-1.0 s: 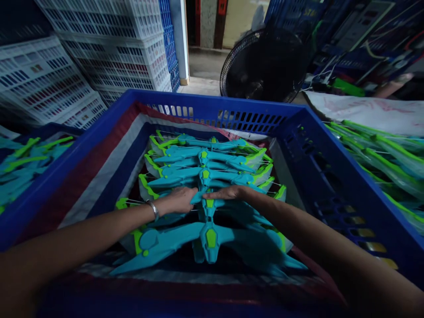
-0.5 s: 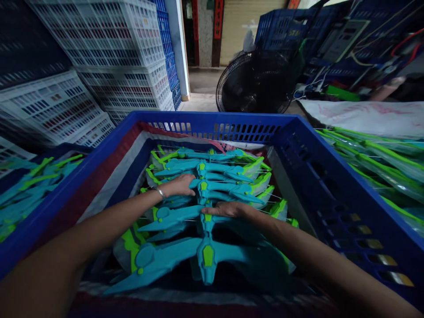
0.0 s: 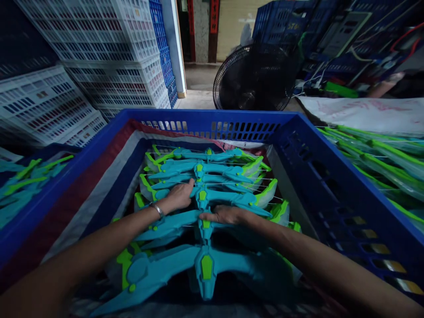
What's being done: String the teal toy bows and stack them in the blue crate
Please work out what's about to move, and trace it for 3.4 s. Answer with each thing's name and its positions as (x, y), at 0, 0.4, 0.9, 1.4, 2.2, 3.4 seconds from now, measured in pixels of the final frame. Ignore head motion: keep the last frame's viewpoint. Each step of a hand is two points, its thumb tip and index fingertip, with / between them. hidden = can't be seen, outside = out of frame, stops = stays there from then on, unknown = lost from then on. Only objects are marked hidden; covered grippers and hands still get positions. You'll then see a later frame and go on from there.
teal toy bow with green tips: (199, 169) (199, 169) (199, 169) (197, 176) (197, 178) (198, 180)
left hand: (188, 198)/(194, 186) (187, 201)/(197, 187) (189, 199)/(196, 193) (189, 197)/(196, 196) (187, 175)/(189, 169) (186, 180)/(192, 178)
right hand: (199, 216)/(215, 223) (199, 216)/(215, 226) (210, 190)/(212, 188) (209, 178)/(208, 175) (209, 175)/(209, 177) (196, 199)/(200, 197)

